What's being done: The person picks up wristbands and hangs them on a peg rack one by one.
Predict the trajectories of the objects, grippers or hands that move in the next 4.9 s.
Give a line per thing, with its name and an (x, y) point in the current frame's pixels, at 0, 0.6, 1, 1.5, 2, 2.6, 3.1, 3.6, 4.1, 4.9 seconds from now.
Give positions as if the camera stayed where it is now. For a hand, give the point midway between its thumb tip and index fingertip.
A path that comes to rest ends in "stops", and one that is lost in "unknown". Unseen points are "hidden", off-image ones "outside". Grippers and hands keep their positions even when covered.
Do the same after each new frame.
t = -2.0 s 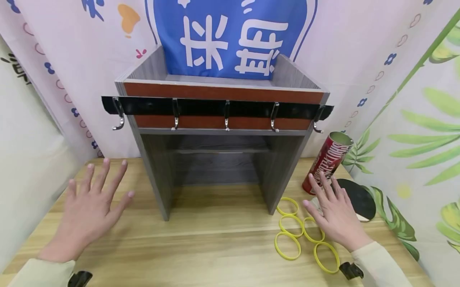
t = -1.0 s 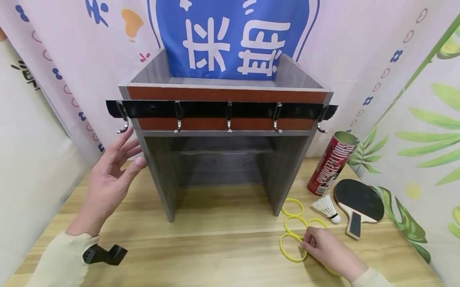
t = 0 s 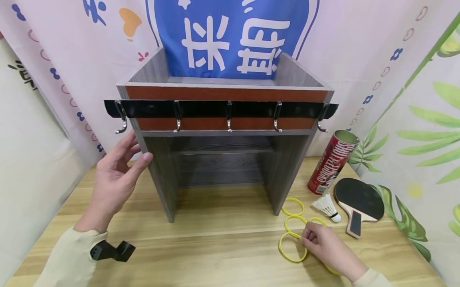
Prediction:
yellow silicone wristband: (293, 247) (263, 229) (217, 210) (168, 195) (123, 167) (112, 148) (120, 146) (121, 146) (129, 145) (129, 145)
right hand: (293, 240) (264, 219) (224, 200) (181, 184) (142, 160) (132, 146) (135, 147) (136, 155) (158, 165) (289, 193)

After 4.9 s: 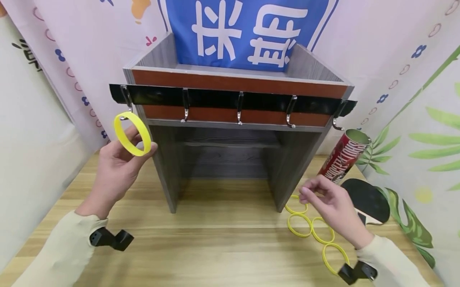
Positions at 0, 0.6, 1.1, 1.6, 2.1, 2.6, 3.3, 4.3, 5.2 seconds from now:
yellow silicone wristband: (336, 259) (336, 259) (336, 265) (335, 264) (335, 263) (300, 241) (230, 195) (182, 144) (184, 137)
right hand: (295, 192) (333, 236) (336, 255) (335, 253) (336, 248) (305, 226) (244, 186) (201, 136) (199, 140)

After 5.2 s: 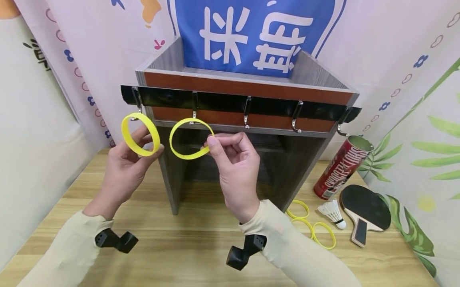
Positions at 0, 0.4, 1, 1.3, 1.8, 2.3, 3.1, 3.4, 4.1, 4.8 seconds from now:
yellow silicone wristband: (324, 236) (324, 236) (324, 236) (324, 236) (324, 236) (325, 234) (329, 235) (330, 235) (313, 223) (277, 192)
right hand: (206, 142) (202, 153) (233, 167) (283, 180) (322, 218) (327, 238) (330, 233) (331, 232) (315, 218) (281, 189)

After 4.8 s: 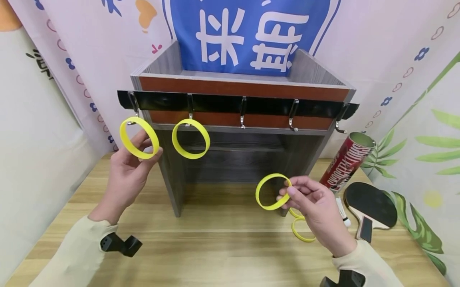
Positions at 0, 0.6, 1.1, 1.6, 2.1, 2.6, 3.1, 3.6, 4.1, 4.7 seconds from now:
yellow silicone wristband: (274, 191) (251, 157) (244, 146) (241, 149) (239, 140) stops
right hand: (281, 188) (260, 155) (255, 141) (252, 145) (248, 142) (247, 151) (272, 163) (303, 193) (313, 223) (308, 230)

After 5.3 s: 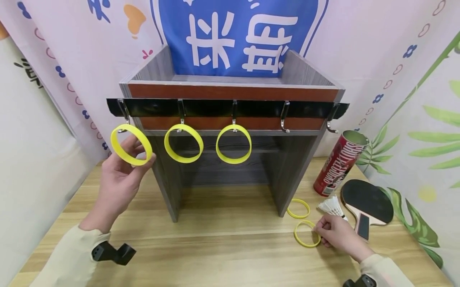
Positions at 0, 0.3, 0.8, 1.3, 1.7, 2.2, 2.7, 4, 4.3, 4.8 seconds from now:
yellow silicone wristband: (308, 234) (310, 234) (308, 234) (301, 231) (289, 207) (289, 165) (289, 147) (279, 143) stops
right hand: (310, 230) (311, 229) (310, 228) (303, 221) (296, 200) (300, 162) (298, 147) (297, 157) (315, 158) (296, 192)

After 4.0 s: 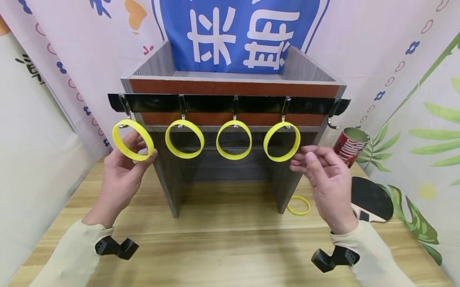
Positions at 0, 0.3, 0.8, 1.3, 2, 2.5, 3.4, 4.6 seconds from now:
yellow silicone wristband: (298, 205) (298, 205) (298, 205) (299, 204) (297, 205) (296, 206) (320, 182) (337, 138)
right hand: (298, 154) (316, 155) (296, 189) (297, 201) (297, 203) (298, 199) (324, 180) (347, 140)

